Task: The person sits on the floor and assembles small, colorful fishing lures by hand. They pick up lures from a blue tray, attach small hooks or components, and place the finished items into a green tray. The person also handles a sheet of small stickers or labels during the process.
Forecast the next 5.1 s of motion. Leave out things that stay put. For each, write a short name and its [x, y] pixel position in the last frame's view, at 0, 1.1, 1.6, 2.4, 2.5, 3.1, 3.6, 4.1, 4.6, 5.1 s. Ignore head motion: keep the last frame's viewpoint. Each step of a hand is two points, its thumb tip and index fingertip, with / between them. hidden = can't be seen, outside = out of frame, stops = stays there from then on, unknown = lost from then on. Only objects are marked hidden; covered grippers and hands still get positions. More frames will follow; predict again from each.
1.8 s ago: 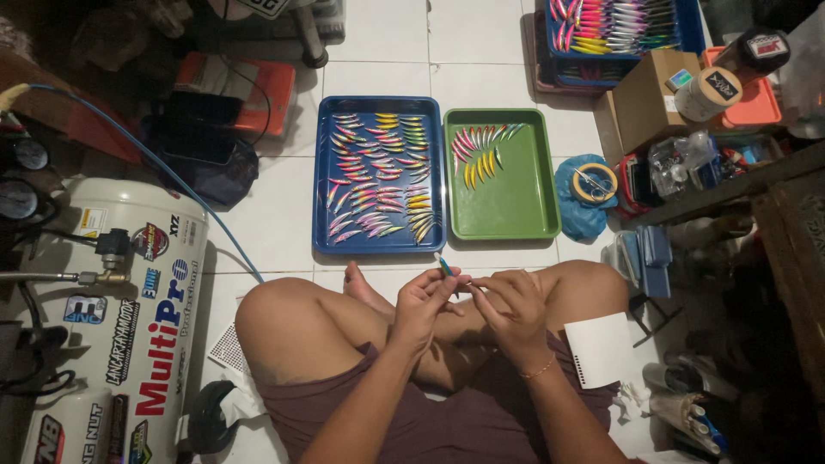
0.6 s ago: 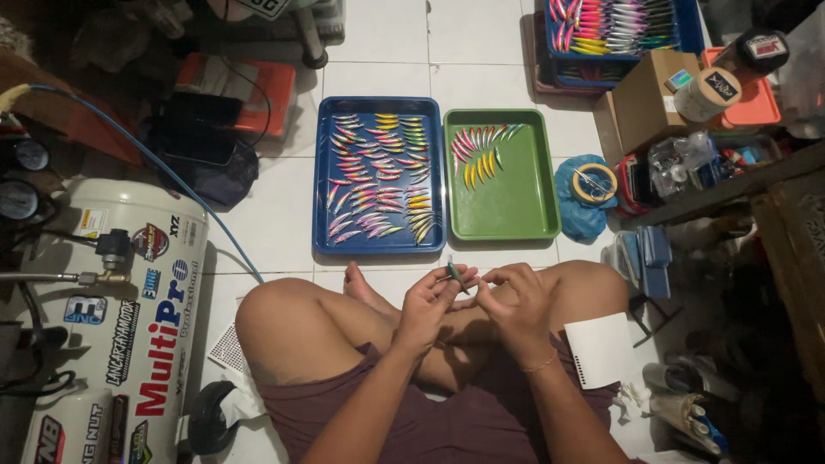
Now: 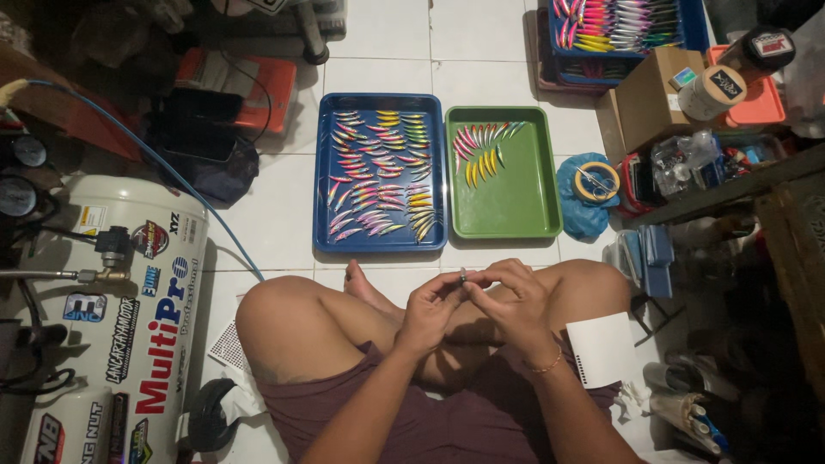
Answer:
green fishing lure: [463, 277] [462, 276] [464, 281] [468, 286] [466, 285] [460, 278] [465, 263] [434, 251] [413, 243] [398, 237]
left hand: [469, 283]/[473, 271] [471, 289]/[476, 280] [471, 291]/[477, 282] [467, 290]/[479, 280] [463, 287]/[476, 278] [466, 283]/[464, 276] [451, 271]/[448, 268] [385, 214]/[381, 216] [380, 230]/[382, 232] [377, 231]/[381, 235]
right hand: [466, 283]/[468, 279] [470, 285]/[469, 278] [475, 280]/[474, 274] [489, 280]/[489, 275] [479, 291]/[485, 281] [472, 292]/[474, 283] [483, 268]/[478, 262] [505, 176]/[514, 184] [517, 172]/[521, 172] [500, 158]/[506, 161]

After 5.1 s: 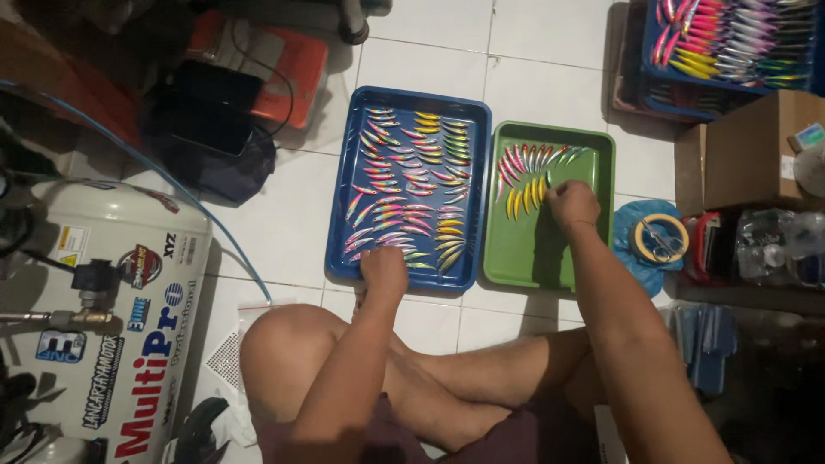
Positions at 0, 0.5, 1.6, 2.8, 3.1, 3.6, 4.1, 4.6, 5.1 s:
green fishing lure: [549, 183] [542, 211] [477, 379] [482, 397] [484, 390] [496, 413] [498, 419] [502, 424] [502, 412]
left hand: [394, 261]/[397, 265] [453, 236]/[438, 236] [482, 377]/[485, 358] [488, 390]/[489, 373] [489, 388]/[488, 369] [505, 400]/[502, 383] [499, 407]/[503, 397] [500, 407]/[502, 395] [508, 410]/[507, 392]
right hand: [549, 192]/[554, 195] [545, 210]/[542, 207] [522, 395]/[537, 363] [505, 402]/[518, 399] [505, 403]/[509, 404] [506, 405]/[517, 400] [502, 408]/[512, 402] [511, 416]/[515, 414] [529, 425]/[528, 422]

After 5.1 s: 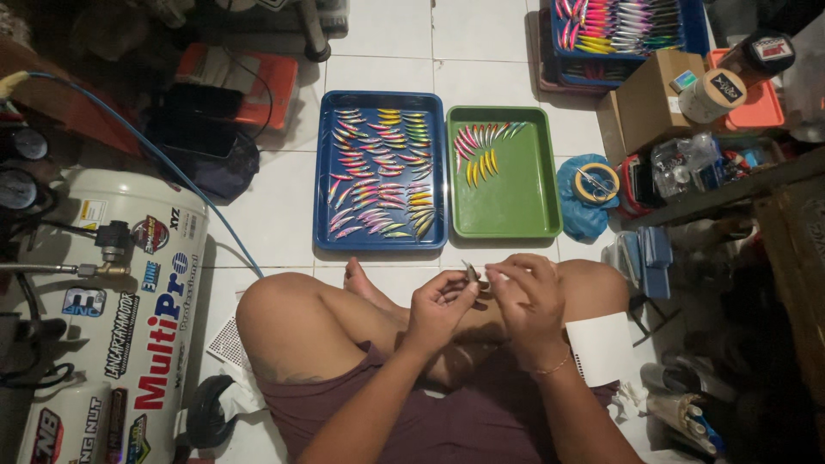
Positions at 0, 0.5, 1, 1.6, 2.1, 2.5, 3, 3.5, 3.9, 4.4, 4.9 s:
green fishing lure: [472, 275] [456, 264] [462, 271] [469, 275] [471, 273] [471, 274] [468, 274] [459, 270] [455, 252] hidden hidden
green plastic tray: [504, 171] [504, 171] [504, 171] [504, 171] [504, 171] [504, 171] [504, 171] [504, 171] [504, 171] [501, 167] [502, 195]
left hand: [480, 287]/[478, 276] [465, 271]/[466, 263] [470, 275]/[472, 258] [479, 286]/[486, 274] [480, 280]/[487, 275] [477, 284]/[485, 272] [478, 291]/[484, 279] [460, 275]/[456, 271] [438, 256]/[438, 252] [384, 220]/[382, 225] [382, 236]/[385, 239]
right hand: [492, 272]/[490, 267] [478, 281]/[479, 275] [483, 275]/[485, 275] [475, 278]/[482, 270] [474, 278]/[477, 271] [479, 279]/[480, 273] [475, 275]/[473, 270] [467, 287]/[469, 274] [473, 259]/[472, 256] [487, 234]/[474, 218] [483, 276]/[483, 272]

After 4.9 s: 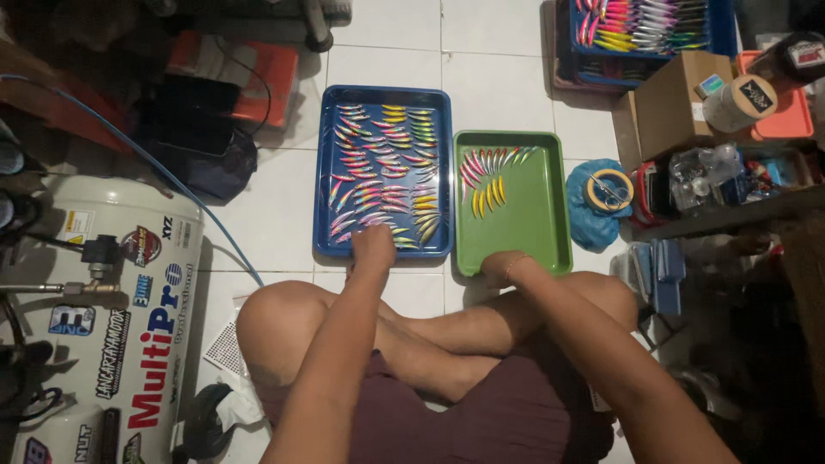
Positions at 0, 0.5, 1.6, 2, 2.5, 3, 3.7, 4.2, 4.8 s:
white sticker sheet: [602, 394] [602, 394] [604, 346] [551, 312] [495, 283] [488, 280] [480, 274] stops
left hand: [385, 243]/[388, 246] [380, 240]/[384, 243] [547, 340]/[532, 331] [492, 306]/[490, 290] [480, 292]/[478, 291] [477, 296]/[476, 292] [467, 284]/[467, 279] [477, 296]/[471, 286] [468, 286]/[461, 277]
right hand: [489, 286]/[489, 281] [496, 280]/[493, 284] [633, 344]/[624, 335] [583, 306]/[577, 299] [492, 319]/[500, 302] [492, 310]/[494, 307] [487, 305]/[496, 301] [489, 307]/[493, 295] [492, 304]/[515, 273]

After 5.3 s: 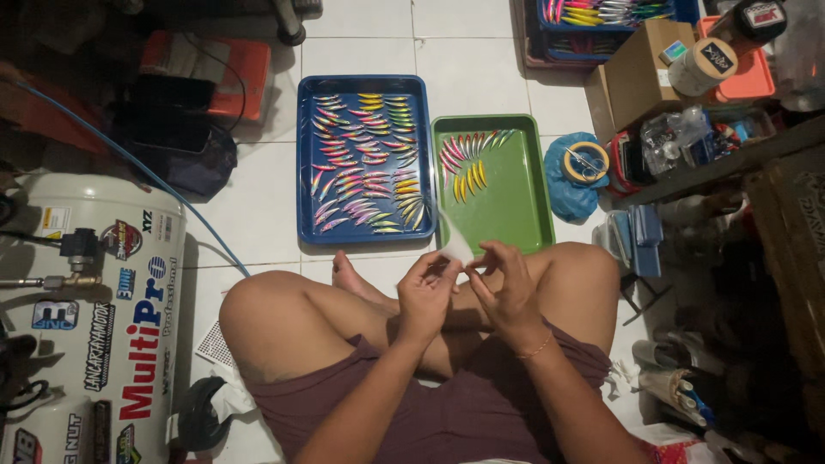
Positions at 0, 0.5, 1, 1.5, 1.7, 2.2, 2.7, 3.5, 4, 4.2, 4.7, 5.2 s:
yellow fishing lure: [480, 174] [480, 174] [480, 174] [480, 174] [480, 174] [480, 174] [480, 174] [480, 174] [490, 172] [477, 173] [455, 250] [444, 245]
white sticker sheet: [455, 240] [460, 233] [455, 239] [466, 236] [463, 238] [462, 236] [590, 351] [580, 364] stops
left hand: [457, 262]/[451, 252] [459, 265]/[450, 258] [461, 263]/[451, 253] [468, 268]/[459, 256] [467, 266]/[459, 256] [465, 265]/[456, 254] [550, 357]/[553, 342] [506, 311]/[491, 322] [474, 262]/[478, 258] [451, 245]/[453, 237] [459, 262]/[453, 252] [452, 263]/[445, 245]
right hand: [466, 268]/[482, 242] [480, 270]/[493, 246] [472, 275]/[485, 251] [478, 283]/[485, 262] [481, 281]/[490, 262] [478, 281]/[491, 269] [595, 247]/[613, 228] [483, 174]/[494, 176] [489, 183]/[499, 183] [478, 180]/[481, 187] [465, 270]/[461, 270] [478, 266]/[476, 264]

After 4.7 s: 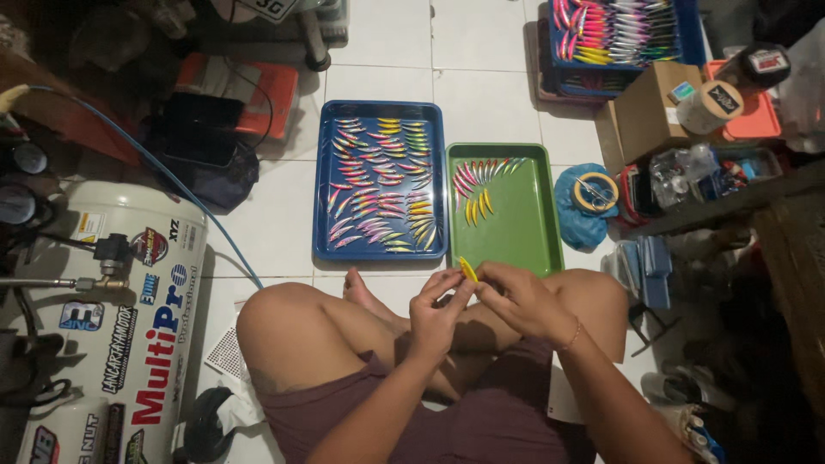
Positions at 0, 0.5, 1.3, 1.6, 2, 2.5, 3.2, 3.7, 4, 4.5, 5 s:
yellow fishing lure: [468, 269] [457, 265] [464, 282] [468, 281] [470, 279] [474, 288] stops
left hand: [471, 281]/[465, 272] [464, 282]/[457, 264] [471, 291]/[465, 282] [473, 290]/[469, 283] [473, 289]/[465, 280] [482, 296]/[477, 285] [483, 300]/[481, 290] stops
right hand: [477, 289]/[473, 289] [490, 286]/[488, 284] [474, 287]/[483, 279] [480, 291]/[484, 285] [485, 289]/[489, 285] [476, 286]/[482, 278] [483, 286]/[487, 278] stops

